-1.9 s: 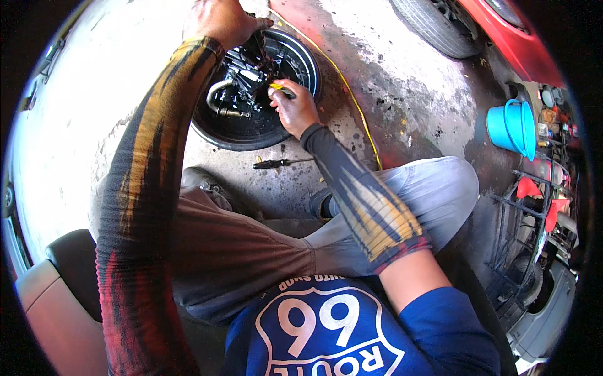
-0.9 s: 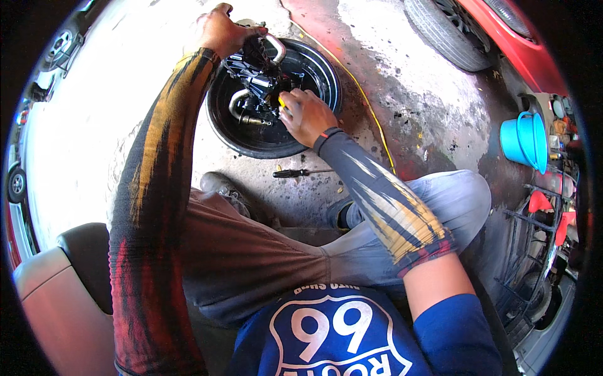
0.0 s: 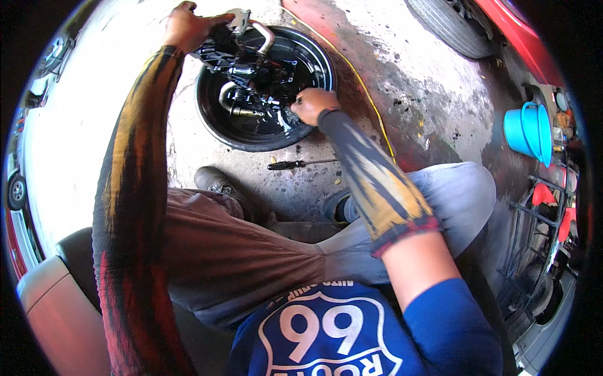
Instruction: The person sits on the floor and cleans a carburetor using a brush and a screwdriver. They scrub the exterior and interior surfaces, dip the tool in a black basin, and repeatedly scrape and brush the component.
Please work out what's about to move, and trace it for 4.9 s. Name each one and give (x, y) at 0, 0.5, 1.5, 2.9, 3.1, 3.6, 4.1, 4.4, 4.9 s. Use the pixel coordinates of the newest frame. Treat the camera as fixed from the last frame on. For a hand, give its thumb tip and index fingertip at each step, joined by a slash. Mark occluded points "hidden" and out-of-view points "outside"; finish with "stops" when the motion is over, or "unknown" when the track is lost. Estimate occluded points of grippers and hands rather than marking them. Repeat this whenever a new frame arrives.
black engine part with metal pipe: (243, 64) (251, 60) (242, 60) (238, 60) (240, 64) (242, 66) (271, 55) (292, 59) (273, 61)
yellow paintbrush: (292, 109) (285, 75) (273, 77) (273, 74) (288, 71) (302, 89) (317, 81) (322, 76) (317, 89)
left hand: (224, 19)/(192, 11) (250, 14)/outside (239, 19)/(202, 7) (231, 24)/(191, 11) (233, 23)/(194, 11) (227, 18)/(191, 11) (270, 12)/(230, 22) (300, 29)/(267, 14) (258, 7)/(238, 14)
right hand: (295, 106)/(301, 103) (288, 78)/(293, 72) (273, 81)/(277, 76) (275, 76)/(286, 77) (300, 68)/(308, 69) (304, 87)/(310, 83) (316, 76)/(319, 73) (321, 69)/(320, 67) (317, 84)/(323, 80)

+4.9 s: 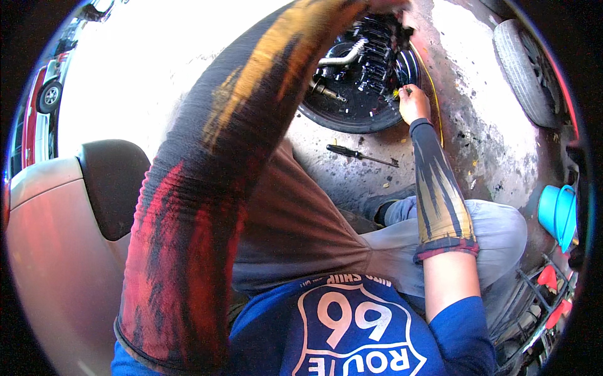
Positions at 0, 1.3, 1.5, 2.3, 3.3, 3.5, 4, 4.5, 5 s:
black engine part with metal pipe: (379, 49) (322, 25) (327, 35) (327, 33) (329, 31) (336, 35) (349, 38) (363, 43) (333, 64)
yellow paintbrush: (397, 93) (367, 41) (381, 73) (372, 60) (385, 72) (389, 98) (396, 107) stops
black-handled screwdriver: (359, 155) (359, 155) (359, 155) (359, 155) (359, 155) (359, 155) (359, 155) (335, 154) (353, 125)
left hand: outside outside/(283, 6) outside/(272, 12) (277, 1)/(273, 18) outside/(285, 10) outside/(285, 13) outside/(311, 5) (360, 22)/outside (305, 33)/(275, 24)
right hand: (399, 88)/(404, 87) (373, 42)/(370, 43) (383, 67)/(380, 71) (368, 63)/(369, 63) (399, 75)/(393, 74) (392, 96)/(396, 97) (391, 115)/(402, 116) (339, 154)/(339, 152) (354, 142)/(351, 124)

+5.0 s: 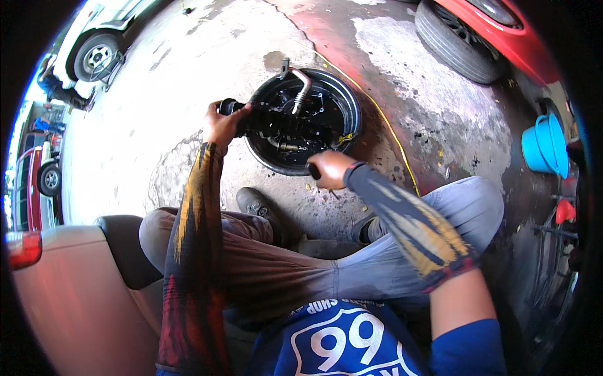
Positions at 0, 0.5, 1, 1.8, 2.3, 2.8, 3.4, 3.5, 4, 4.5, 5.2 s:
black engine part with metal pipe: (281, 123) (266, 126) (264, 128) (266, 129) (265, 129) (261, 130) (263, 129) (265, 130) (266, 128) (266, 127) (276, 127)
black-handled screwdriver: (312, 167) (323, 121) (311, 128) (302, 146) (301, 134) (300, 126) (296, 126) (297, 128) (305, 123) (322, 117) (309, 137)
left hand: (250, 106)/(229, 104) (235, 116)/(220, 111) (226, 113)/(213, 112) (227, 117)/(213, 115) (227, 117)/(212, 116) (226, 116)/(212, 114) (234, 113)/(218, 113) (235, 112)/(219, 113) (236, 113)/(221, 114) (237, 112)/(222, 113) (249, 106)/(222, 107)
right hand: (317, 181)/(311, 168) (326, 125)/(325, 115) (303, 135)/(305, 128) (296, 156)/(298, 149) (294, 139)/(297, 134) (291, 133)/(294, 128) (293, 132)/(296, 127) (292, 131)/(295, 125) (299, 126)/(301, 125) (321, 114)/(324, 115) (318, 144)/(316, 133)

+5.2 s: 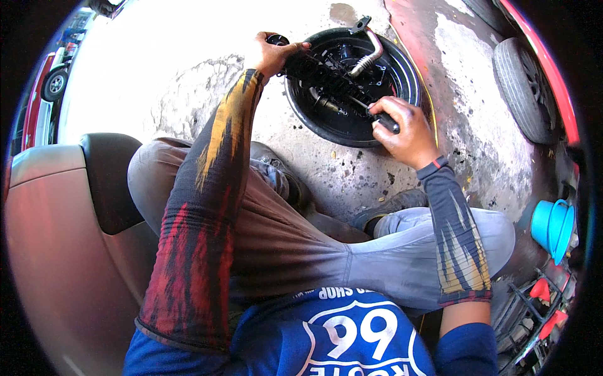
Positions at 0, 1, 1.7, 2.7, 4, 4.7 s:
black engine part with metal pipe: (328, 81) (317, 77) (311, 75) (323, 79) (341, 85) (338, 81)
black-handled screwdriver: (375, 113) (368, 89) (341, 101) (368, 80) (430, 126) (372, 135)
left hand: (308, 47)/(272, 36) (291, 48)/(269, 43) (291, 49)/(270, 44) (305, 49)/(274, 42) (318, 53)/(286, 42) (316, 51)/(282, 41)
right hand: (379, 123)/(381, 111) (365, 95)/(368, 88) (338, 104)/(345, 95) (355, 82)/(363, 82) (449, 133)/(449, 124) (372, 144)/(365, 131)

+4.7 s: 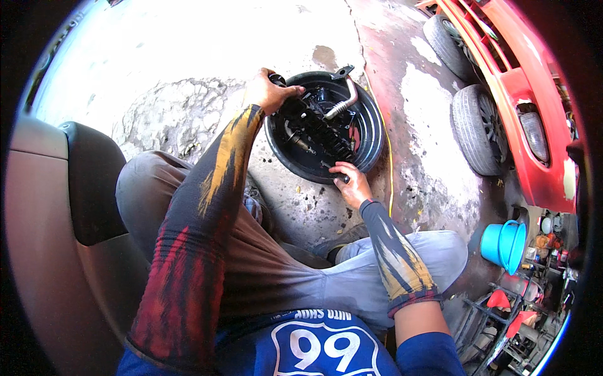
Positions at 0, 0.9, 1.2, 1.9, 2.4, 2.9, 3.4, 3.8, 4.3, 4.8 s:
black engine part with metal pipe: (314, 122) (293, 112) (288, 109) (280, 107) (283, 107) (288, 111) (288, 111) (293, 115) (301, 112) (322, 110)
black-handled screwdriver: (337, 173) (364, 150) (350, 141) (331, 123) (325, 135) (327, 134) (323, 136) (318, 147) (325, 147) (340, 148)
left hand: (300, 91)/(270, 76) (274, 75)/(263, 78) (266, 70)/(259, 75) (262, 68)/(255, 73) (263, 67)/(256, 72) (271, 73)/(261, 77) (273, 77)/(260, 76) (276, 80)/(260, 75) (288, 82)/(265, 74) (329, 83)/(300, 57)
right hand: (337, 182)/(332, 170) (365, 151)/(367, 147) (349, 141)/(352, 138) (333, 121)/(334, 124) (332, 130)/(329, 132) (329, 132)/(327, 134) (325, 137)/(325, 137) (330, 147)/(320, 148) (340, 149)/(328, 149) (349, 152)/(346, 152)

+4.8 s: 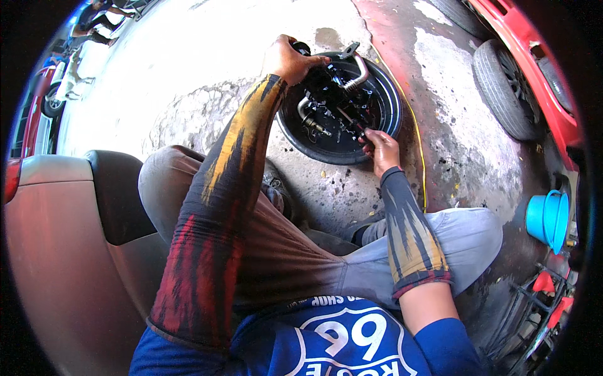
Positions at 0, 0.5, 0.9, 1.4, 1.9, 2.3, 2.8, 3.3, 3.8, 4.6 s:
black engine part with metal pipe: (328, 90) (338, 87) (333, 81) (324, 91) (323, 89) (323, 98) (322, 91) (315, 90) (321, 90) (314, 91)
black-handled screwdriver: (357, 126) (347, 132) (349, 122) (344, 125) (345, 135) (355, 140) (356, 125) (374, 113) (355, 99) (373, 95)
left hand: (327, 62)/(292, 43) (351, 68)/(326, 35) (342, 60)/(322, 32) (333, 60)/(305, 39) (329, 66)/(304, 41) (320, 72)/(298, 43) (329, 66)/(302, 41) (320, 64)/(288, 43) (324, 74)/(295, 48) (312, 69)/(285, 47)
right hand: (367, 129)/(365, 129) (352, 130)/(344, 140) (352, 123)/(354, 133) (346, 123)/(349, 136) (346, 133)/(346, 151) (353, 132)/(353, 154) (359, 139)/(356, 126) (387, 132)/(384, 113) (353, 99)/(355, 99) (369, 86)/(372, 96)

